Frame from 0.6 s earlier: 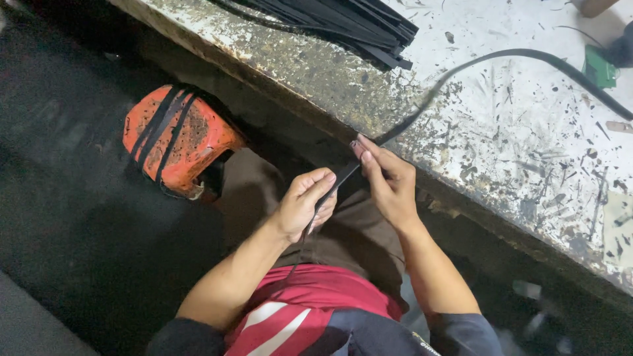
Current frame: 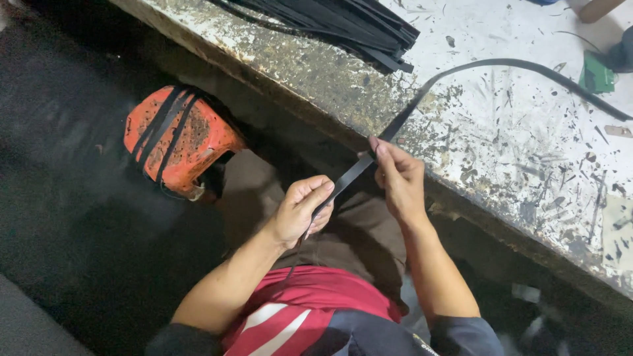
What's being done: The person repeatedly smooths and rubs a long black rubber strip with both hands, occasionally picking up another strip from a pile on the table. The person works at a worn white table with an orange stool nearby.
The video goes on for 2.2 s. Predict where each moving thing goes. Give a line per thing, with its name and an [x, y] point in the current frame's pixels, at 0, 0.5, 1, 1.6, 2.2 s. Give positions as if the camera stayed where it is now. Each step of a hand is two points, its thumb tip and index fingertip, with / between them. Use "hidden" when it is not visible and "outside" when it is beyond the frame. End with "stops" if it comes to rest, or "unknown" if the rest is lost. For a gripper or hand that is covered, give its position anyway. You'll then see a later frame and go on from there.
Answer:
long black rubber strip: [415, 101] [424, 100] [426, 109] [428, 104] [443, 108]
right hand: [375, 153]/[364, 146] [354, 165]/[346, 153] [373, 165]/[362, 153] [340, 185]/[333, 170] [379, 157]/[373, 148]

